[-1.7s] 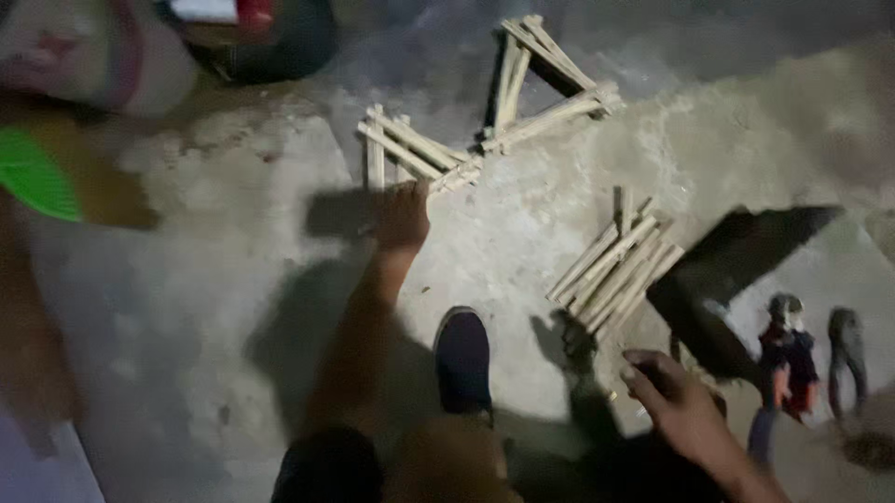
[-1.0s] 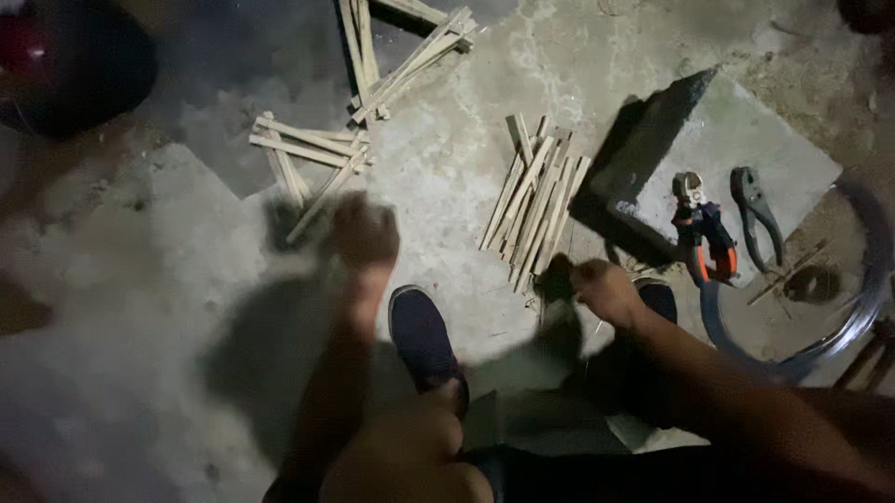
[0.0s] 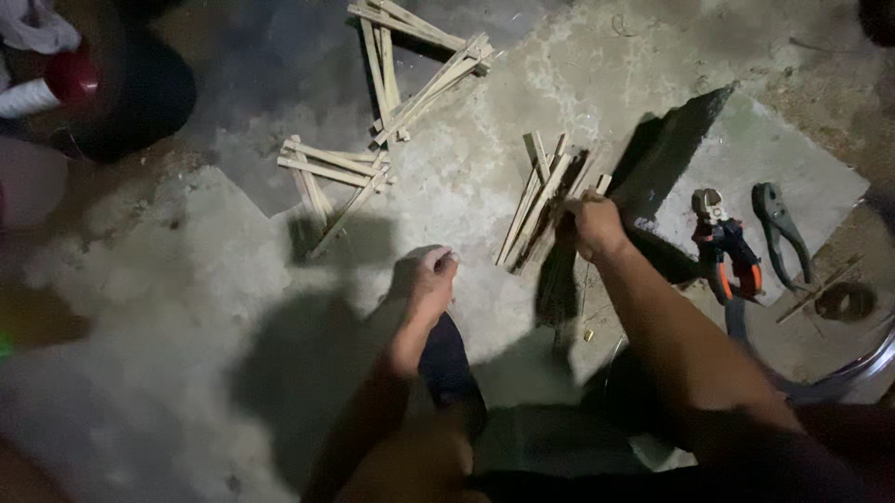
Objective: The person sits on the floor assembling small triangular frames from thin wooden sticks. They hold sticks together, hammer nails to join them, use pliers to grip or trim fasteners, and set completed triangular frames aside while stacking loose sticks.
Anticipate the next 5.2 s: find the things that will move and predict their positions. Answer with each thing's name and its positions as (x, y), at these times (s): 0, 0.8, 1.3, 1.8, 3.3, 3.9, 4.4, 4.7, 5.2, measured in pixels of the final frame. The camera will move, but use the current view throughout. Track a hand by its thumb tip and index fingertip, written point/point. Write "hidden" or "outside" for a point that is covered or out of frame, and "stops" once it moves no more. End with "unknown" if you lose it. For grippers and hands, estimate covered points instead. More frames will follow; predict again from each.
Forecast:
wide flat wooden stick: (557, 210) (503, 197) (482, 224) (458, 244) (552, 354) (540, 336) (538, 365) (535, 362) (556, 363)
flat wooden stick: hidden (516, 193) (487, 223) (467, 239) (564, 349) (557, 326) (558, 354) (553, 350) (572, 355)
narrow wooden stick: hidden (526, 195) (493, 225) (473, 234) (572, 344) (569, 322) (570, 347) (562, 345) (581, 348)
left hand: (463, 236)/(457, 230) (474, 219)/(464, 198) (476, 222)/(476, 189) (459, 175)/(456, 148) (568, 272)/(534, 196) (590, 275)/(578, 211) (568, 271)/(555, 208) (559, 265)/(542, 203) (592, 289)/(575, 229)
right hand: (557, 181)/(553, 183) (494, 185)/(493, 161) (468, 219)/(457, 203) (446, 245)/(431, 241) (581, 357)/(541, 360) (565, 392)/(533, 371) (581, 400)/(538, 385) (570, 403)/(538, 382) (585, 404)/(548, 384)

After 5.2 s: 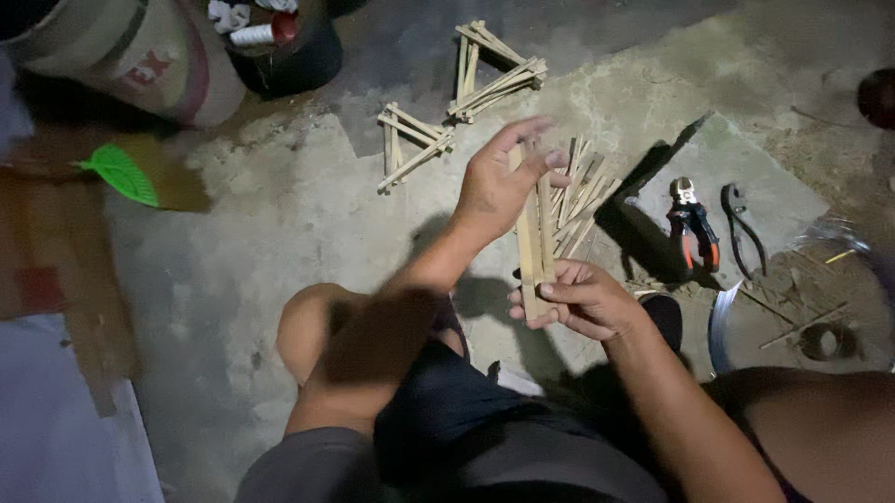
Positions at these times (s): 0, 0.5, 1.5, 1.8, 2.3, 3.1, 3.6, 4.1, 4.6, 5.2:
wide flat wooden stick: (527, 235) (524, 238) (532, 200) (528, 201) (525, 189) (524, 211) (530, 216) (522, 217) (546, 229) (550, 234)
flat wooden stick: (540, 231) (538, 233) (544, 200) (551, 194) (572, 180) (541, 211) (543, 216) (536, 219) (564, 232) (565, 232)
narrow wooden stick: (547, 226) (546, 229) (558, 201) (566, 195) (584, 180) (551, 208) (558, 212) (552, 217) (577, 230) (639, 212)
orange-handled cutting pliers: (691, 224) (691, 224) (691, 224) (691, 224) (691, 224) (691, 224) (691, 224) (687, 218) (770, 215) (771, 225)
left hand: (553, 155)/(552, 122) (549, 158)/(551, 134) (551, 210)/(548, 207) (547, 202)/(547, 209) (542, 187)/(542, 199) (536, 198)/(550, 198) (546, 209)/(553, 206) (545, 217)/(547, 215) (568, 232)/(574, 222) (566, 239)/(571, 239)
right hand: (545, 290)/(523, 278) (550, 275)/(524, 275) (543, 266)/(527, 253) (545, 262)/(530, 241) (560, 246)/(547, 224) (540, 245)/(524, 244) (536, 254)/(518, 255) (667, 232)/(717, 199) (732, 213)/(792, 203) (639, 192)/(628, 203)

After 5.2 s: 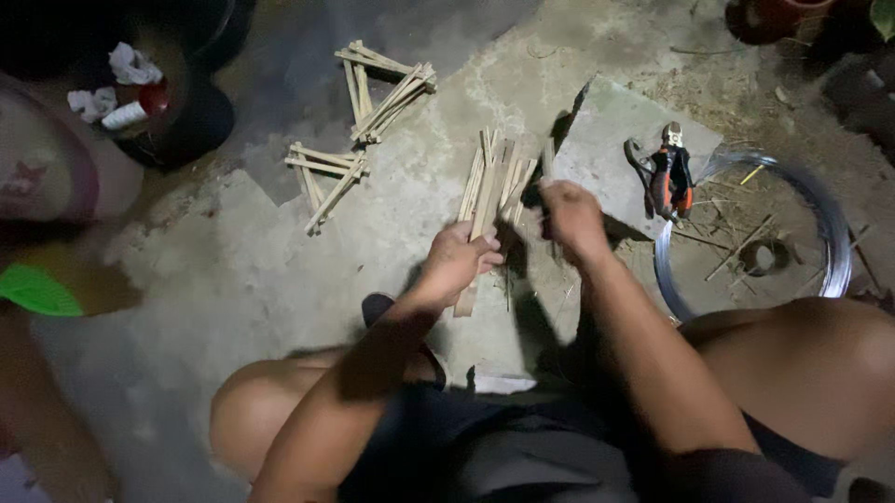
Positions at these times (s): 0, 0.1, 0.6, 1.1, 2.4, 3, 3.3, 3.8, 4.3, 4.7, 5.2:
wide flat wooden stick: (477, 235) (477, 236) (479, 232) (442, 198) (450, 245) (434, 220) (434, 217) (434, 214) (432, 214) (419, 215) (412, 219)
flat wooden stick: (491, 228) (491, 231) (493, 229) (528, 220) (530, 231) (495, 244) (492, 248) (492, 248) (489, 249) (473, 253) (468, 257)
narrow wooden stick: (548, 193) (590, 169) (601, 185) stops
left hand: (493, 235)/(499, 233) (494, 233)/(501, 231) (496, 230)/(505, 222) (444, 198)/(451, 186) (446, 208)/(442, 181) (455, 206)/(462, 200) (454, 203)/(461, 201) (452, 198)/(460, 198) (453, 202)/(459, 209) (446, 204)/(434, 218) (446, 207)/(436, 217)
right hand: (546, 171)/(541, 184) (577, 157)/(577, 166) (561, 150)/(556, 149) (517, 179)/(508, 187) (515, 182)/(522, 172) (478, 209)/(485, 208) (475, 213)/(479, 205) (473, 216)/(468, 195) (467, 218)/(461, 200) (525, 168)/(522, 151) (570, 338)/(573, 332)

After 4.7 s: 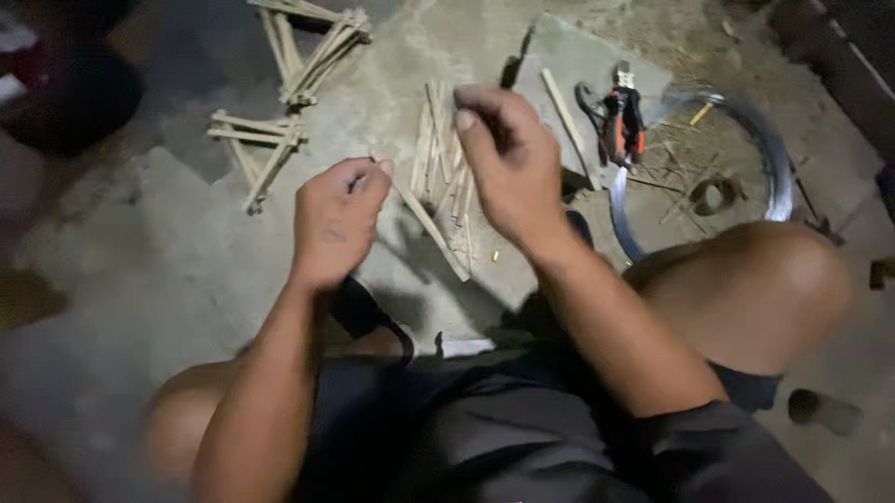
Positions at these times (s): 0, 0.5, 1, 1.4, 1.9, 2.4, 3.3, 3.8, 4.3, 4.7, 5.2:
wide flat wooden stick: (358, 183) (347, 188) (372, 206) (401, 212) (439, 226) (446, 233) (384, 171) (352, 165) (359, 172) stops
flat wooden stick: (422, 219) (415, 225) (420, 239) (443, 272) (481, 281) (472, 283) (434, 223) (421, 208) (437, 219) stops
thin metal wire: hidden hidden hidden (509, 162) outside outside (567, 71) (449, 127) (416, 166) hidden hidden
left hand: (385, 168)/(377, 185) (383, 172)/(375, 184) (396, 201)/(393, 205) (423, 221)/(422, 217) (466, 230)/(458, 235) (461, 244)/(456, 237) (408, 174)/(406, 173) (382, 151)/(381, 176) (387, 153)/(391, 171) (390, 153)/(393, 169) (390, 159)/(397, 165)
right hand: (467, 121)/(463, 102) (533, 295)/(536, 289) (518, 336)/(517, 326) (467, 213)/(465, 202) (525, 93)/(509, 71) outside (573, 48)/(575, 57) (466, 132)/(448, 127) (418, 198)/(411, 171) stops

